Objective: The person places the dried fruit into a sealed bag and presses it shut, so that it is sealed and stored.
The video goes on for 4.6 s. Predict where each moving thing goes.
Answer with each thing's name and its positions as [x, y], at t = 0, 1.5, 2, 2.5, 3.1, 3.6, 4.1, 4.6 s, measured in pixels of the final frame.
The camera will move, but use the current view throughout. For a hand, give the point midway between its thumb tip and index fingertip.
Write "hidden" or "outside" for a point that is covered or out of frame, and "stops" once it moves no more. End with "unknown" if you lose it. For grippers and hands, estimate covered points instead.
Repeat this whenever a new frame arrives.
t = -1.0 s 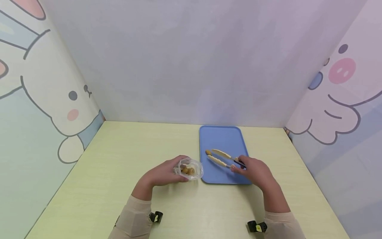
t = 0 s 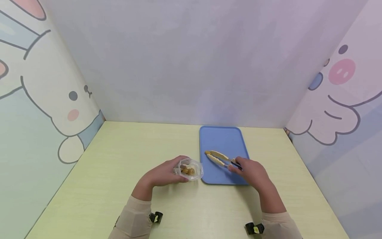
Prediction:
cream-tipped metal tongs: [228, 163] [233, 155] [233, 154] [230, 158] [227, 162] [222, 169] [219, 173] [227, 160]
golden-brown dried fruit piece: [208, 153] [211, 140] [208, 138] [202, 142] [197, 149] [191, 159] hidden hidden
right hand: [236, 172] [241, 165] [241, 164] [238, 167] [236, 172] [231, 178] [225, 180] [232, 167]

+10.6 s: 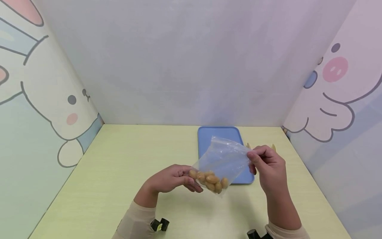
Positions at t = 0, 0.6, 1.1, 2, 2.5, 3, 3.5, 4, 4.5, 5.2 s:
clear zip bag with dried fruit: [220, 165] [220, 166] [221, 165] [216, 174] [211, 176] [199, 174] [194, 169] [195, 172] [194, 171] [197, 175]
left hand: [197, 183] [195, 185] [196, 183] [197, 166] [198, 166] [189, 161] [180, 154] [178, 154] [177, 152] [190, 163]
right hand: [252, 157] [256, 156] [256, 155] [235, 168] [229, 170] [223, 171] [205, 180] [203, 200] [207, 197] [213, 187]

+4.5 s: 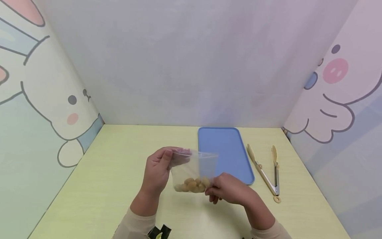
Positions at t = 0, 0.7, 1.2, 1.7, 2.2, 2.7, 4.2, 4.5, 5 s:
clear zip bag with dried fruit: [193, 172] [197, 175] [204, 184] [206, 180] [206, 181] [206, 181] [204, 184] stops
left hand: [177, 153] [189, 164] [191, 175] [188, 173] [187, 173] [190, 175] [196, 179] [196, 180] [199, 182]
right hand: [207, 198] [212, 188] [224, 181] [227, 176] [227, 176] [224, 177] [218, 180] [218, 180] [214, 182]

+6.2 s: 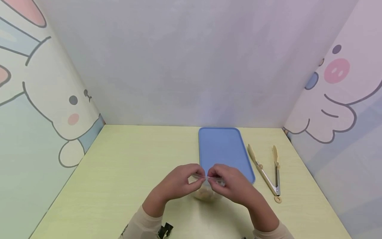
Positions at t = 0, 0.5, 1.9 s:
clear zip bag with dried fruit: [206, 189] [206, 189] [199, 185]
left hand: [203, 182] [204, 182] [182, 179]
right hand: [211, 183] [210, 183] [223, 181]

